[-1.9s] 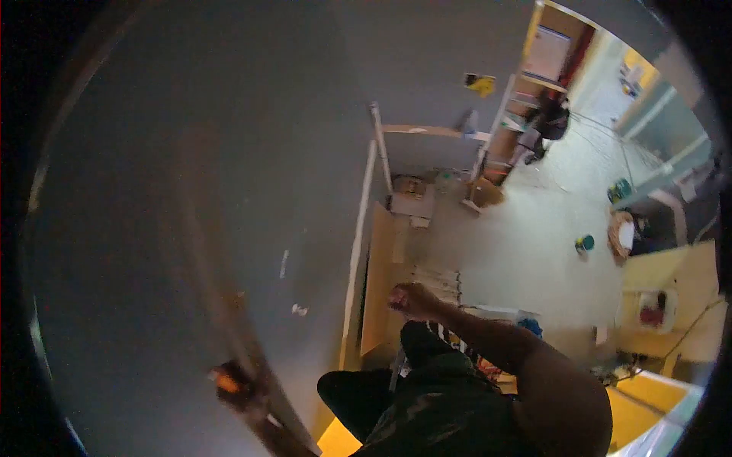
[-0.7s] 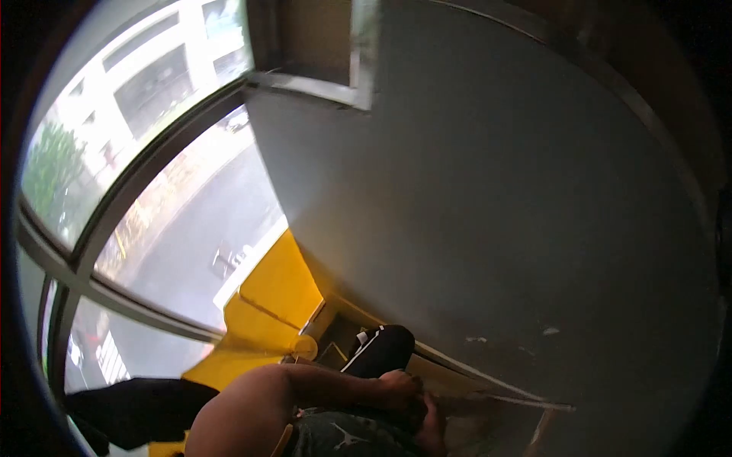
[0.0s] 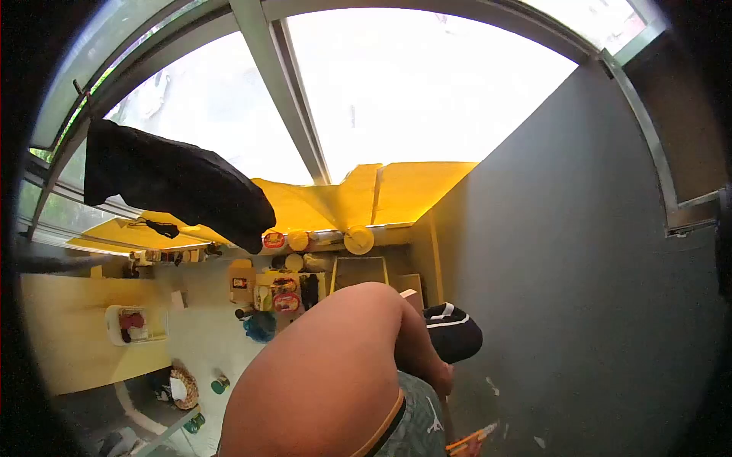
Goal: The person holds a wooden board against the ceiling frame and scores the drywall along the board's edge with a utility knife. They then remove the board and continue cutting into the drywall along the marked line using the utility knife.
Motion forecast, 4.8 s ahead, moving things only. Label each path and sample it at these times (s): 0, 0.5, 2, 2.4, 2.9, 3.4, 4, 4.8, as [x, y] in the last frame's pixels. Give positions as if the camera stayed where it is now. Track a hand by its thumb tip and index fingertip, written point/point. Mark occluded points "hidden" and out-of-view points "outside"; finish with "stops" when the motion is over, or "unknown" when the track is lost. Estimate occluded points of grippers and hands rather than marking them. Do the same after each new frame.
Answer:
long wooden board: [412, 299] [413, 303] [408, 296] [410, 300] [413, 301] [439, 344] [692, 363] hidden
orange utility knife: [469, 440] [450, 423] [453, 410] [452, 416] [445, 419] [451, 429] hidden hidden
right hand: [475, 421]/[472, 421] [450, 409]/[444, 417] [448, 399]/[445, 404] [449, 401]/[446, 408] [444, 406]/[438, 414] [461, 413]/[456, 419] unknown

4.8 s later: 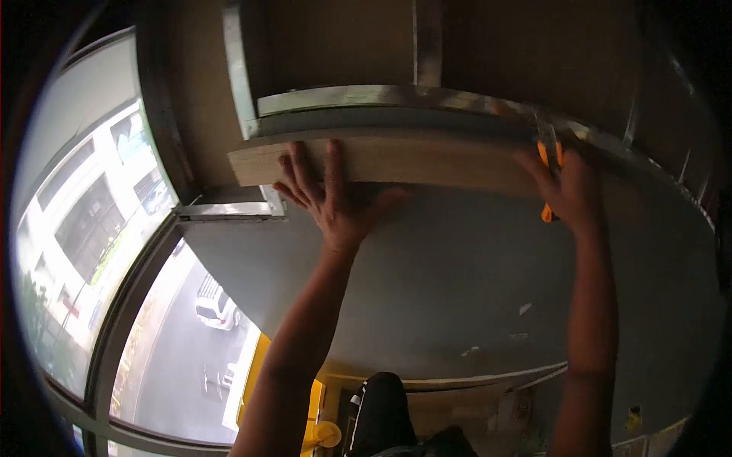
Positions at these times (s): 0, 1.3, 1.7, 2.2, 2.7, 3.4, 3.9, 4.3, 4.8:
long wooden board: [440, 161] [503, 168] [508, 170] [490, 166] [512, 160] [473, 206] [502, 275] [496, 289] [490, 284]
orange utility knife: [549, 171] [620, 220] [618, 220] [617, 220] [631, 225] [599, 284] [610, 342] [618, 350] [619, 330]
left hand: [402, 188]/[343, 139] [391, 170]/[342, 137] [384, 171]/[343, 138] [368, 177]/[338, 135] [372, 166]/[340, 112] [369, 205]/[362, 193] [374, 233]/[399, 200] [333, 264]/[373, 203] [341, 241]/[360, 218]
right hand: [520, 152]/[541, 152] [624, 193]/[621, 188] [623, 195]/[619, 192] [620, 194]/[616, 192] [640, 192]/[631, 195] [610, 256]/[598, 252] [615, 323]/[611, 303] [620, 331]/[614, 300] [603, 323]/[619, 282]

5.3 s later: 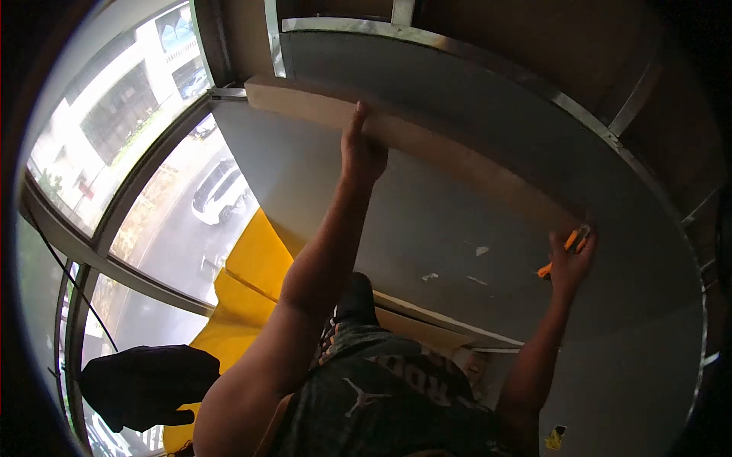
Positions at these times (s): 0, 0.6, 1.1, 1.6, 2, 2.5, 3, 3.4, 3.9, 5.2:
long wooden board: [429, 145] [457, 122] [419, 116] [356, 121] [426, 135] [450, 155] [435, 140] [438, 138] [450, 105] [433, 101]
orange utility knife: [565, 251] [585, 236] [566, 238] [504, 270] [535, 281] [573, 283] [562, 279] [584, 266] [605, 246] [573, 217]
left hand: [354, 102]/[374, 97] [382, 87]/[391, 85] [335, 87]/[340, 77] [324, 94]/[310, 67] [425, 163]/[426, 109] [461, 179]/[482, 173] [385, 159]/[332, 126] [327, 73]/[291, 79] [354, 69]/[291, 78] [369, 80]/[312, 72]
right hand: [554, 230]/[586, 218] [574, 213]/[606, 200] [548, 224]/[567, 198] [489, 238]/[509, 215] [545, 251]/[558, 231] [604, 251]/[594, 239] [592, 250]/[584, 243] [608, 241]/[604, 243] [609, 229]/[625, 217] [592, 193]/[594, 198]

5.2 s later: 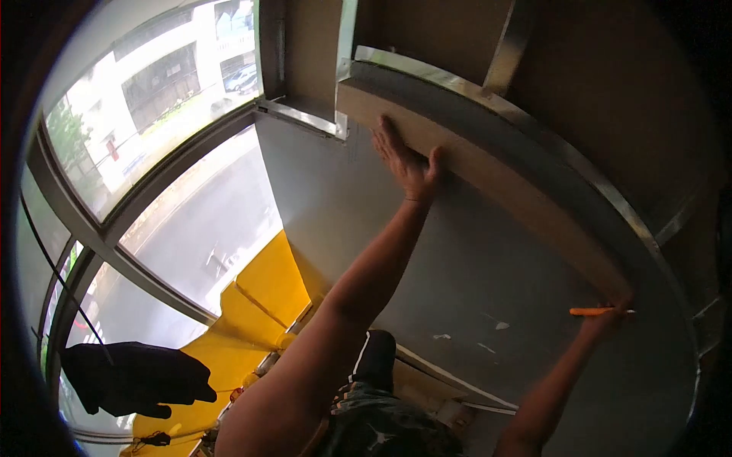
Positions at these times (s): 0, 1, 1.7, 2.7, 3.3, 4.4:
long wooden board: [501, 181] [483, 167] [490, 167] [502, 175] [502, 173] [560, 208]
left hand: [443, 144]/[381, 117] [450, 153]/[381, 120] [460, 161]/[389, 118] [465, 170]/[391, 119] [465, 169]/[391, 118] [461, 158]/[394, 115]
right hand: [623, 292]/[622, 295] [621, 292]/[621, 300] [627, 291]/[624, 298] [630, 289]/[629, 301] [636, 287]/[633, 292] [633, 283]/[639, 293]

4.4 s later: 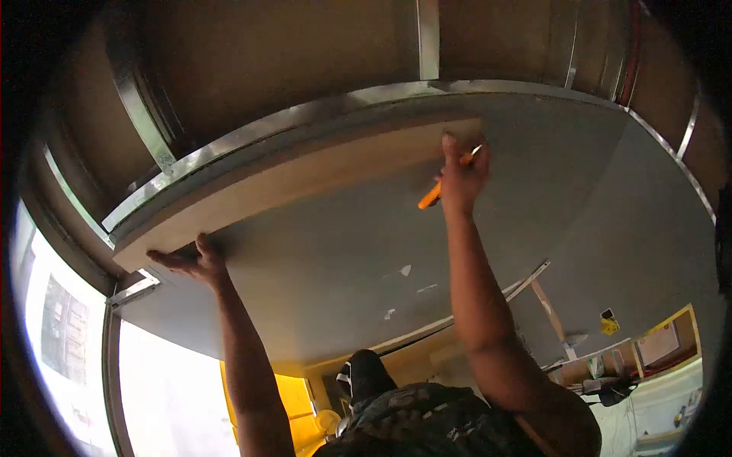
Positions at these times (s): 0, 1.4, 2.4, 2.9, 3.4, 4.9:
long wooden board: [292, 175] [314, 167] [276, 183] [292, 178] [298, 175] [310, 168]
orange utility knife: [448, 179] [450, 176] [446, 179] [447, 181] [447, 175] [446, 304]
left hand: [202, 228]/[150, 249] [199, 234]/[147, 252] [209, 234]/[142, 252] [218, 232]/[164, 237] [212, 227]/[151, 244] [263, 201]/[177, 213]
right hand: [446, 136]/[471, 132] [444, 134]/[462, 133] [435, 139]/[456, 143] [444, 138]/[459, 140] [444, 137]/[463, 132] [443, 280]/[442, 287]

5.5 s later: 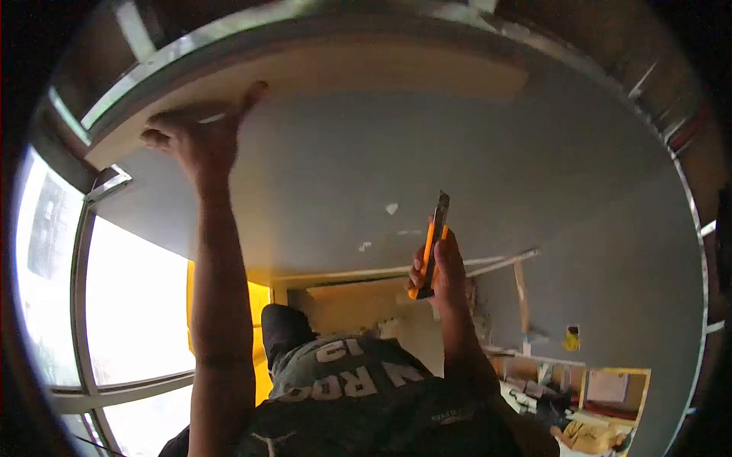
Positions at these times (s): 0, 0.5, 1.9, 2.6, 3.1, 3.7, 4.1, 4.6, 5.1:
long wooden board: [303, 69] [207, 85] [177, 103] [190, 98] [190, 94] [193, 92] [176, 105] [209, 92] [241, 82]
orange utility knife: [430, 246] [105, 86] [79, 162] [83, 141] [82, 155] [81, 157] [101, 136] [197, 73] [312, 40]
left hand: [258, 96]/[148, 121] [249, 92]/[136, 129] [186, 112]/[183, 96] [219, 92]/[164, 94] [195, 103]/[178, 93] [211, 102]/[197, 90] [192, 100]/[170, 94] [253, 93]/[141, 126] [267, 97]/[143, 123]
right hand: [440, 241]/[427, 223] [118, 102]/[118, 66] [89, 162]/[81, 148] [94, 139]/[87, 122] [91, 150]/[85, 138] [90, 154]/[87, 142] [115, 136]/[107, 118] [235, 75]/[210, 50] [380, 59]/[328, 20]

